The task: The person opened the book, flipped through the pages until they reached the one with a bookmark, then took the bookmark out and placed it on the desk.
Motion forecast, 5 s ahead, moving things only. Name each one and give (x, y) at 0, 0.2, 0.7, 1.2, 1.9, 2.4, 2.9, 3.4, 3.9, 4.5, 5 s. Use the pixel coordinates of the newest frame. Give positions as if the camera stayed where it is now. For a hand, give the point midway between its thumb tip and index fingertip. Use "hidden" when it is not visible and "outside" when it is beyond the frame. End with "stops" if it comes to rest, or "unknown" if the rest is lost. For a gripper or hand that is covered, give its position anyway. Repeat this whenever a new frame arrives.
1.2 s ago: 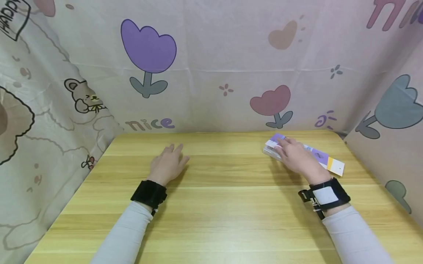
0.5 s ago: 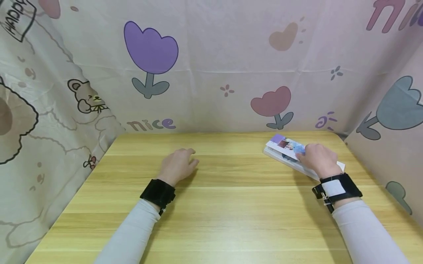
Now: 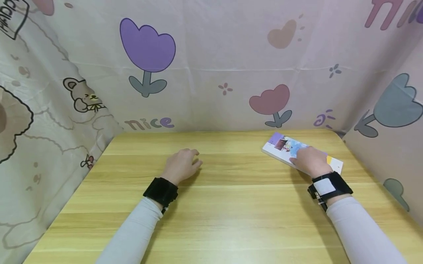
purple and white paperback book: (295, 153) (295, 153) (295, 152) (284, 154) (266, 158) (251, 162) (238, 167) (228, 173) stops
left hand: (195, 160) (196, 161) (197, 162) (199, 163) (199, 164) (199, 163) (203, 163) (205, 166) (205, 169) (204, 177) (204, 185)
right hand: (294, 163) (295, 163) (295, 163) (285, 167) (269, 169) (255, 168) (243, 172) (233, 177) (231, 181) (234, 180) (240, 181)

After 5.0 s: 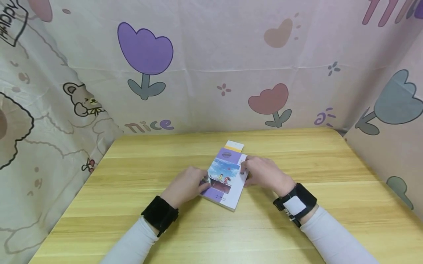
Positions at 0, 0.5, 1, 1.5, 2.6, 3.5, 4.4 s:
purple and white paperback book: (226, 177) (228, 177) (232, 176) (233, 176) (237, 176) (239, 174) (240, 174)
left hand: (204, 187) (209, 192) (216, 195) (218, 195) (226, 197) (229, 197) (229, 197)
right hand: (240, 182) (241, 176) (244, 173) (245, 171) (249, 175) (253, 171) (255, 173)

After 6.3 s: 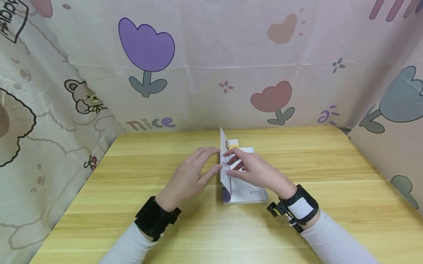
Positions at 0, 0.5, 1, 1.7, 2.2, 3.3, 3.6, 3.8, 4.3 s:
purple and white paperback book: (238, 180) (232, 183) (227, 174) (223, 173) (223, 174) (228, 176) stops
left hand: (216, 160) (210, 159) (202, 160) (198, 173) (200, 180) (201, 185) (202, 187) stops
right hand: (221, 166) (216, 174) (212, 180) (209, 190) (209, 192) (247, 167) (254, 175) (253, 175) (252, 168)

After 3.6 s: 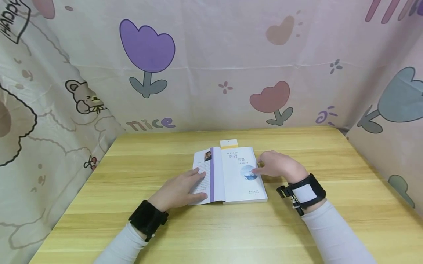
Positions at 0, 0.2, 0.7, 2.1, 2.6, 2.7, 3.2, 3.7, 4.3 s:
right hand: (253, 174) (252, 174) (251, 167) (250, 156) (252, 157) (252, 158) (249, 159) (248, 159) (244, 162)

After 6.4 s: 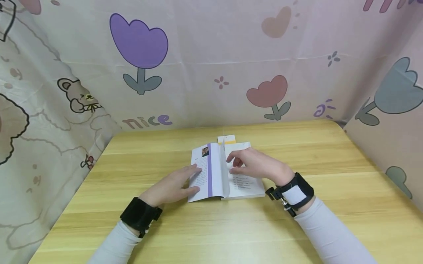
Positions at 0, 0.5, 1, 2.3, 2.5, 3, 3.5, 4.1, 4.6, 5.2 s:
left hand: (196, 181) (196, 180) (197, 179) (184, 166) (186, 168) (196, 178) unknown
right hand: (225, 169) (222, 173) (217, 177) (213, 179) (213, 179) (213, 180) (214, 180) (232, 169) (251, 170) (253, 170)

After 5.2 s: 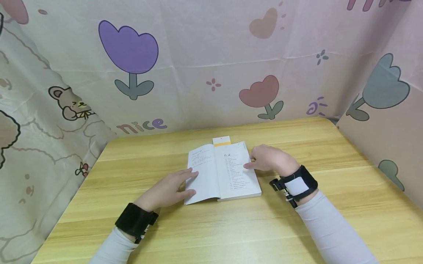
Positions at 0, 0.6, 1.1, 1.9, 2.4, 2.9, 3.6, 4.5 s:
right hand: (247, 170) (244, 164) (247, 159) (245, 160) (240, 158) (234, 161) (225, 165) (219, 170)

